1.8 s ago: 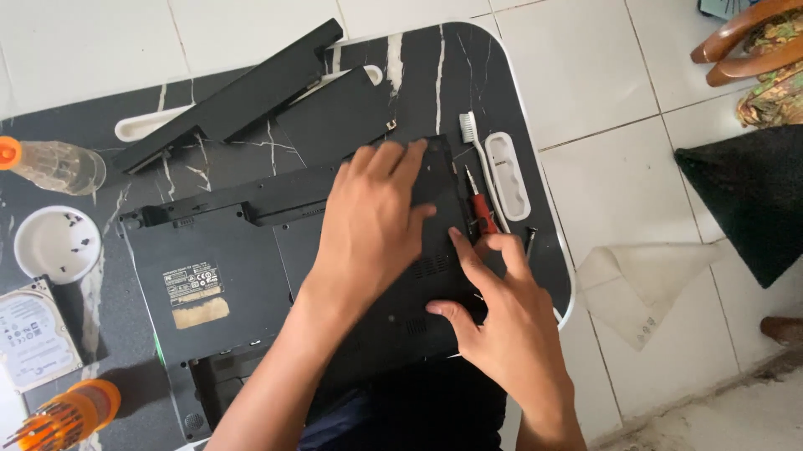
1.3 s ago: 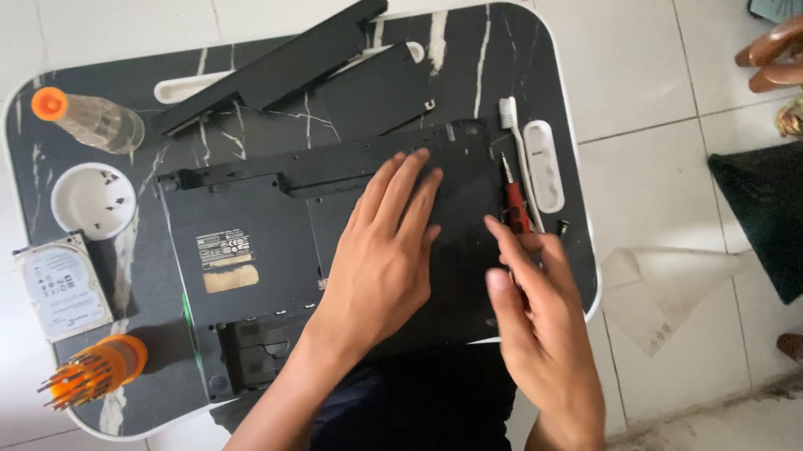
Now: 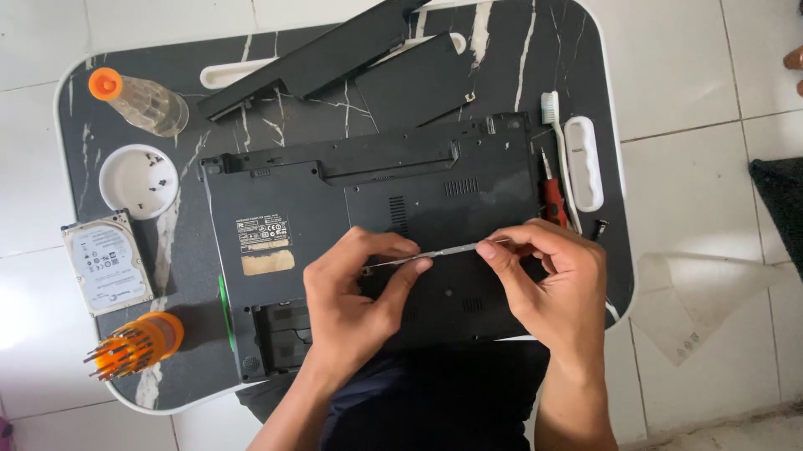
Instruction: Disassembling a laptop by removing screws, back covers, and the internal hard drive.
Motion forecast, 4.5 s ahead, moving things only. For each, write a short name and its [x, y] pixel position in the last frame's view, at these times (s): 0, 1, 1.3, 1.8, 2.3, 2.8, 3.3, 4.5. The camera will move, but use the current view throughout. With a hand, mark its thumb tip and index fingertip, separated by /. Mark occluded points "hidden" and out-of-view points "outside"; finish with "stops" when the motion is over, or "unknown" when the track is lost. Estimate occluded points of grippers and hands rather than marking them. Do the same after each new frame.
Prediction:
large black vented back cover: [445, 238] [448, 249] [459, 251] [458, 245] [470, 239] [476, 231] [480, 234] [460, 239]
left hand: [424, 257]/[413, 251] [369, 209]/[385, 188] [472, 153]/[442, 169] [494, 130]/[473, 131] [530, 130]/[505, 123] [515, 124]/[507, 124] [504, 129]/[501, 108] [385, 195]/[357, 198]
right hand: [479, 243]/[487, 248] [516, 188]/[536, 134] [511, 189]/[517, 143] [539, 139]/[534, 117] [538, 130]/[534, 125] [537, 138]/[534, 135] [524, 192]/[539, 168] [506, 264]/[541, 207]

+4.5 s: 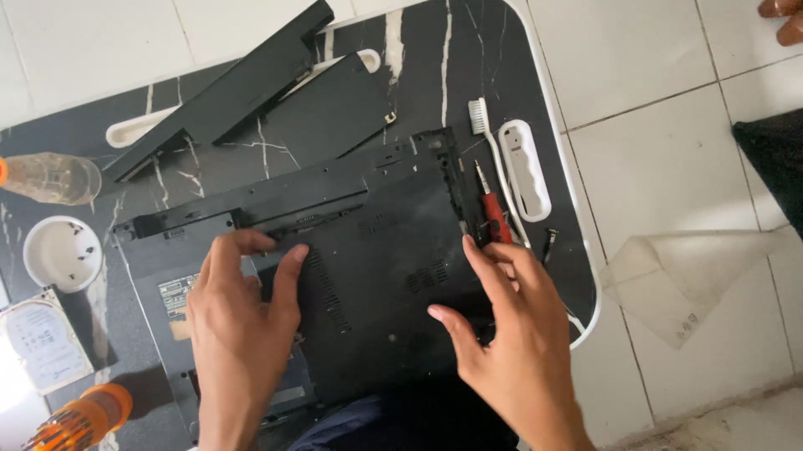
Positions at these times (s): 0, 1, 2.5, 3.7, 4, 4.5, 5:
large black vented back cover: [383, 286] [386, 287] [380, 292] [369, 288] [368, 289] [371, 294] [369, 302]
left hand: [297, 249]/[269, 255] [361, 230]/[340, 211] [333, 372]/[299, 259] [368, 373]/[293, 256] [366, 375]/[296, 259] [362, 376]/[291, 259] [362, 381]/[284, 263]
right hand: [435, 306]/[464, 241] [418, 307]/[466, 244] [409, 328]/[441, 226] [364, 314]/[419, 187] [359, 298]/[408, 189] [345, 251]/[374, 156] [277, 102]/[227, 68]

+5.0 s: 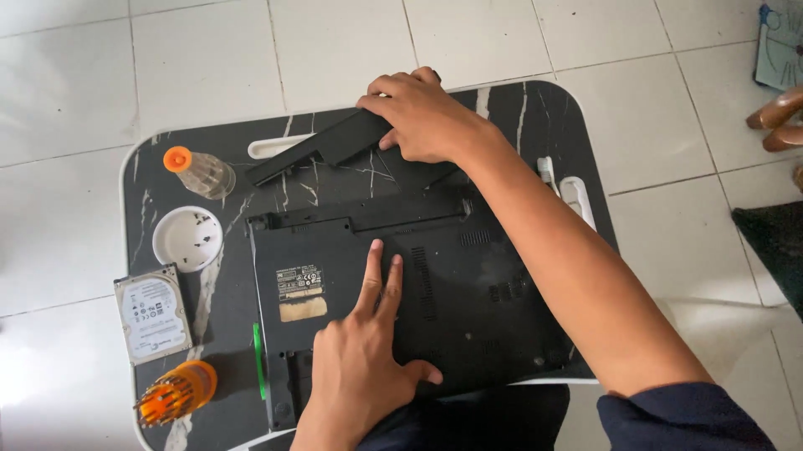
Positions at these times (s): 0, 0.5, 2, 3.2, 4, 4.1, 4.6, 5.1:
long black laptop battery: [341, 135] [372, 107] [382, 201] [399, 213] stops
small black drive bay cover: [420, 169] [420, 169] [420, 169] [420, 169] [433, 122] [446, 109] [449, 221] [438, 259]
thin metal pry tool: hidden hidden hidden hidden hidden hidden [275, 351] [345, 322]
left hand: [444, 371]/[395, 258] [425, 336]/[389, 259] [329, 238]/[295, 195] [316, 239]/[294, 212] [291, 316]/[292, 312] [301, 327]/[301, 323] [301, 323]/[283, 303] [319, 385]/[299, 333]
right hand: [392, 138]/[361, 109] [404, 114]/[392, 82] [411, 210]/[410, 179] [466, 206]/[462, 187] [467, 111]/[476, 107] [486, 103]/[493, 104] [483, 215]/[497, 189] [476, 258]/[483, 238]

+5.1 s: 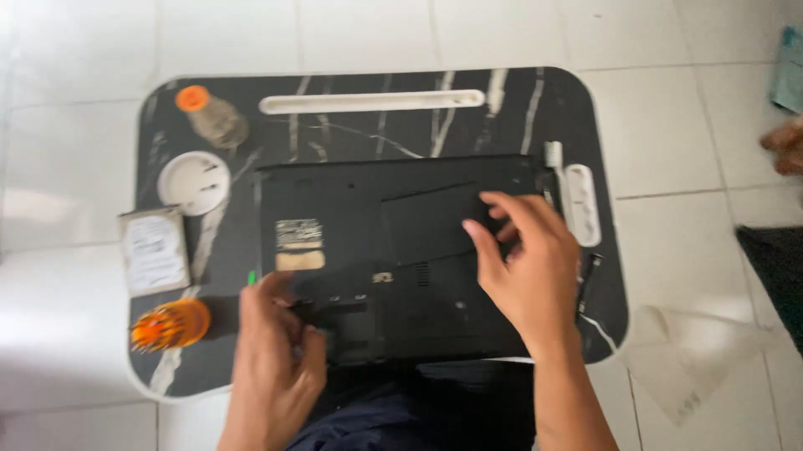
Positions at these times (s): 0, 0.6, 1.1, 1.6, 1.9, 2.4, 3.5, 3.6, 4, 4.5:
2.5-inch hard drive: [156, 251] [156, 251] [156, 244] [246, 300] [313, 341] [339, 335] [333, 323] [332, 327] [338, 322] [337, 322]
thin metal pry tool: [336, 268] [420, 245] [494, 228] [495, 224] [502, 203] [497, 213] [492, 216] stops
left hand: [305, 329]/[291, 277] [257, 307]/[225, 276] [190, 260]/[120, 246] unknown
right hand: [472, 219]/[481, 200] [449, 283]/[424, 265] [513, 255]/[492, 246] [515, 247]/[492, 234] [521, 233]/[506, 218] [513, 240]/[500, 225] stops

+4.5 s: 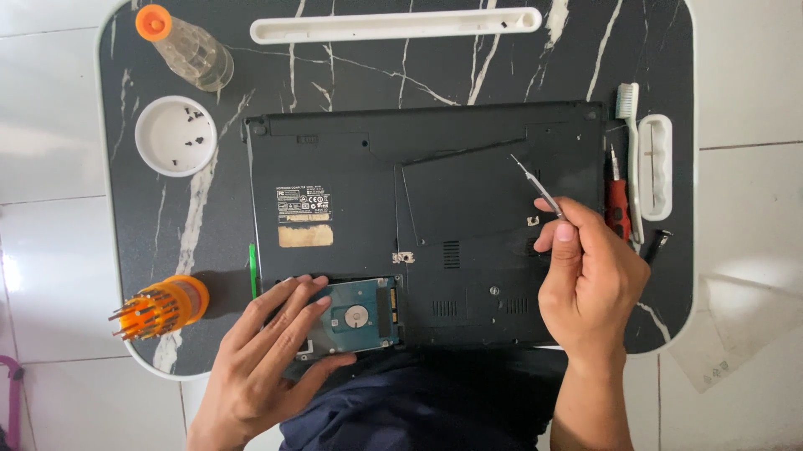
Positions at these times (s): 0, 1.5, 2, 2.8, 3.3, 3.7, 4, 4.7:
thin metal pry tool: [542, 189] [540, 190] [542, 190] [533, 190] [527, 187] stops
left hand: [352, 357]/[325, 298] [335, 354]/[323, 306] [346, 351]/[327, 298] [381, 362]/[292, 329] [354, 345]/[303, 329] [343, 353]/[310, 333] [372, 353]/[294, 332] [303, 333]/[290, 317]

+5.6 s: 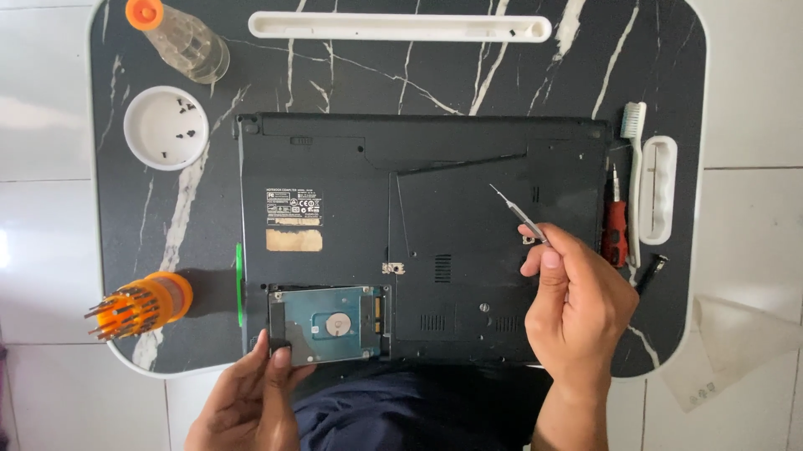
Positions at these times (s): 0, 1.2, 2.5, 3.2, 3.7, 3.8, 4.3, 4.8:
small black drive bay cover: [463, 207] [463, 207] [463, 207] [380, 297] [325, 333] [323, 335] [357, 325] [313, 332]
2.5-inch hard drive: [326, 324] [330, 325] [338, 325] [342, 371] hidden hidden hidden hidden
thin metal pry tool: [523, 217] [521, 217] [568, 229] [427, 302] [376, 359] [375, 357] [416, 308] [295, 269]
left hand: [286, 349]/[276, 337] [317, 359]/[282, 344] [332, 362]/[283, 332] [371, 358]/[360, 260] [318, 389]/[297, 312] [317, 390]/[298, 311] [307, 382]/[302, 328] [296, 395]/[271, 322]
right hand: [557, 250]/[534, 230] [554, 251]/[536, 230] [576, 257]/[561, 258] [402, 357]/[463, 336] [365, 386]/[408, 377] [365, 381]/[410, 378] [370, 352]/[427, 357] [337, 330]/[339, 320]

